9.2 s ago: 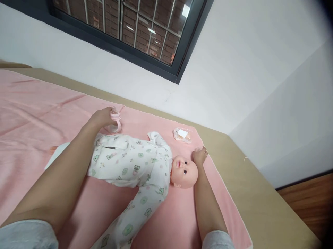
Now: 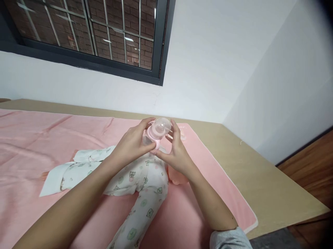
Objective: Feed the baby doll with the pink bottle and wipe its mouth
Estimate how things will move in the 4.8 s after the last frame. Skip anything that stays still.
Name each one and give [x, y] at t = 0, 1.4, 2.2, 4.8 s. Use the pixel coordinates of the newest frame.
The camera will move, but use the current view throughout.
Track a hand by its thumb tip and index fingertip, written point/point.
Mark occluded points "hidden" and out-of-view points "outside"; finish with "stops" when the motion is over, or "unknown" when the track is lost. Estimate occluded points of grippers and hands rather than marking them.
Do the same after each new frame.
pink baby bottle: [154, 136] hidden [107, 136] [109, 135]
clear bottle cap: [163, 126] [196, 146] stops
right hand: [151, 153]/[171, 118] [196, 143]/[203, 139] [199, 142]/[205, 138] unknown

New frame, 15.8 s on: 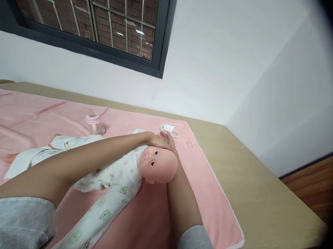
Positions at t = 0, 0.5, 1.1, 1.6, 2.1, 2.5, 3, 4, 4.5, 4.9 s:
white tissue: [168, 127] [168, 127] [169, 126] [166, 128] [147, 136] [148, 134] [144, 133] [140, 155] [142, 161] [143, 163]

